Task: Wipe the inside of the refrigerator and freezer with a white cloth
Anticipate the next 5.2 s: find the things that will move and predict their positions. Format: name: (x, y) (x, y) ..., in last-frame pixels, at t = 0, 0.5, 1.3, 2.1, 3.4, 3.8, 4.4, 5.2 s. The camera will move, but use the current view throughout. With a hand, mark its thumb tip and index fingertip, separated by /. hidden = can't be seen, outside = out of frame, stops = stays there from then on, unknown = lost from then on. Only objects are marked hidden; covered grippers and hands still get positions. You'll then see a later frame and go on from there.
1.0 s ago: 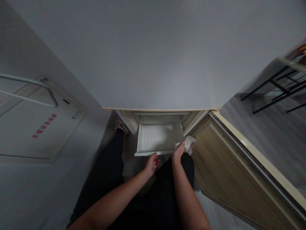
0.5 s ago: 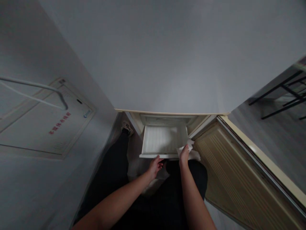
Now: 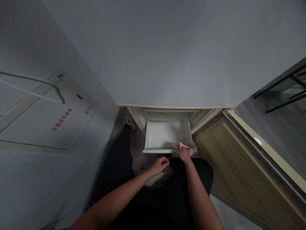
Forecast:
white cloth: (187, 148) (158, 131) (171, 132) (175, 134) (150, 132) (159, 147) (179, 145) hidden
left hand: (169, 159)/(166, 159) (153, 143)/(153, 138) (153, 144)/(153, 139) (153, 144)/(153, 138) (151, 144)/(149, 135) (153, 142)/(151, 137) stops
right hand: (178, 146)/(177, 149) (154, 136)/(155, 134) (169, 132)/(176, 124) (171, 144)/(178, 132) (144, 125)/(145, 126) (156, 148)/(157, 151) (185, 144)/(183, 145) unknown

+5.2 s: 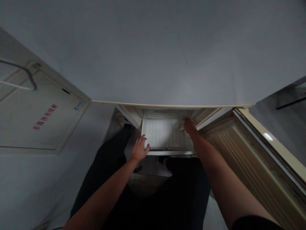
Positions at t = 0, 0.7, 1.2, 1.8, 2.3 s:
white cloth: hidden hidden (142, 144) (188, 150) (178, 157)
left hand: (148, 144)/(147, 139) (148, 144)/(147, 139) (136, 142)/(136, 138) (155, 161)/(157, 150) (163, 164)/(170, 156)

